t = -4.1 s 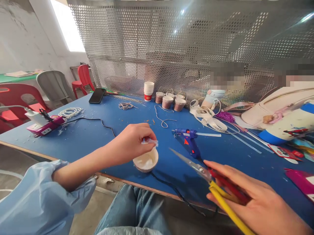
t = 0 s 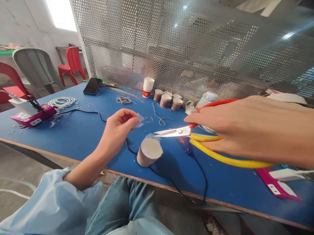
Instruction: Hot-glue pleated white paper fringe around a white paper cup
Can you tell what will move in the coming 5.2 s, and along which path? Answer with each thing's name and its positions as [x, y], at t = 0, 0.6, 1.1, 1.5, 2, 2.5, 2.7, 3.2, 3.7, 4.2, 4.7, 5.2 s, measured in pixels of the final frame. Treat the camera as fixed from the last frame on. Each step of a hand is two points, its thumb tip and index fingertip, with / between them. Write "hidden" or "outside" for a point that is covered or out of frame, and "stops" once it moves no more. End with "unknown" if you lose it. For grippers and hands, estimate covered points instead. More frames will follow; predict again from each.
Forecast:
paper cup with white fringe: [149, 151] [149, 151] [149, 151] [149, 151] [149, 151] [149, 151] [149, 151] [149, 151] [152, 145] [153, 130] stops
red and yellow scissors: [192, 133] [245, 125] [195, 135] [189, 137] [190, 135] [192, 125] [183, 124] [190, 132] [191, 131] stops
blue hot glue gun: [186, 144] [186, 144] [186, 144] [186, 144] [186, 144] [186, 144] [186, 144] [186, 144] [186, 144] [187, 137] [185, 133] hidden
small piece of white fringe: [140, 120] [141, 110] [152, 112] [161, 113] [173, 115] [182, 111] stops
left hand: [138, 119]/[137, 118] [146, 106]/[145, 104] [160, 103]/[159, 106] [177, 86]/[177, 92] [167, 96]/[169, 105] [155, 107]/[153, 115] [153, 114]/[151, 121] [153, 116]/[150, 121] [149, 156]/[161, 125] [159, 141]/[147, 110] [157, 143]/[147, 113] [153, 119]/[155, 116]
right hand: [199, 132]/[203, 127] [246, 132]/[246, 116] [194, 137]/[194, 137] [190, 138]/[188, 134] [190, 137]/[190, 132] [190, 126]/[191, 126] [185, 125]/[187, 125] [189, 132]/[190, 134] [195, 133]/[193, 137] [192, 140]/[184, 138] [180, 143]/[186, 146] unknown

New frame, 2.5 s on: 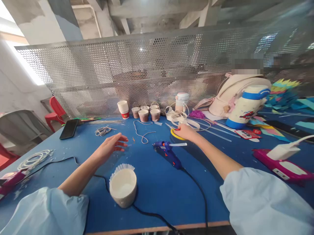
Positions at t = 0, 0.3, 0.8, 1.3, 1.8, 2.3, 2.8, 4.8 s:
paper cup with white fringe: [123, 186] [123, 186] [123, 186] [127, 178] [129, 157] [129, 157] [126, 158] [125, 165]
red and yellow scissors: [175, 131] [167, 133] [175, 139] [173, 139] stops
blue hot glue gun: [166, 151] [166, 151] [166, 151] [166, 151] [167, 151] [162, 149] hidden [142, 153]
left hand: [123, 132]/[127, 140] [123, 140]/[127, 147] [120, 145]/[120, 149] [122, 195]/[133, 149] [137, 168]/[119, 137] [137, 170]/[121, 140] [122, 147]/[126, 142] [126, 158]/[131, 159]
right hand: [173, 133]/[175, 132] [168, 134]/[171, 132] [173, 140]/[177, 141] [178, 140]/[178, 145] [175, 150]/[169, 150] [163, 158]/[171, 159] unknown

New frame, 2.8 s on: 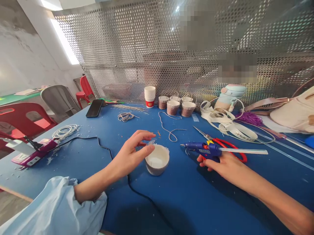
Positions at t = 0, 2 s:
paper cup with white fringe: [158, 159] [155, 168]
left hand: [154, 144]/[158, 138] [153, 157]/[161, 161]

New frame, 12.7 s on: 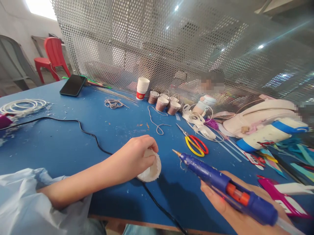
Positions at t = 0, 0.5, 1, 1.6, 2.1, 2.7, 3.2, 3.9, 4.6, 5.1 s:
paper cup with white fringe: [150, 167] [149, 166] [149, 164] [148, 165] [148, 167] [149, 167] [149, 168] [148, 168] [149, 170] [156, 154]
blue hot glue gun: [227, 186] [213, 170] [174, 149] [172, 148] [173, 149] [173, 148] [172, 148] [172, 148] [173, 149] [183, 146]
left hand: [147, 156]/[155, 156] [150, 152]/[154, 154] [149, 149]/[152, 148] [151, 152]/[155, 151] [147, 154]/[151, 154] [148, 157]/[155, 154] [149, 153]/[152, 155] [146, 154]/[152, 153] [145, 154]/[150, 152] [147, 131]/[143, 139]
right hand: [207, 191]/[203, 183] [212, 179]/[192, 170] [161, 157]/[166, 163] [159, 154]/[160, 159] [159, 155]/[159, 162] [160, 152]/[160, 157] [159, 155]/[160, 157] [159, 155]/[159, 158] [160, 157]/[160, 160] [168, 150]/[168, 153]

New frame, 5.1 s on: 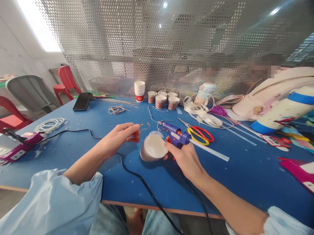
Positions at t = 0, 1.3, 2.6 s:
paper cup with white fringe: [154, 147] [156, 147] [154, 155]
left hand: [141, 127]/[139, 135] [153, 164]/[158, 139] [143, 157]/[158, 147]
right hand: [164, 141]/[165, 144] [187, 135]/[197, 145] [171, 134]/[165, 146]

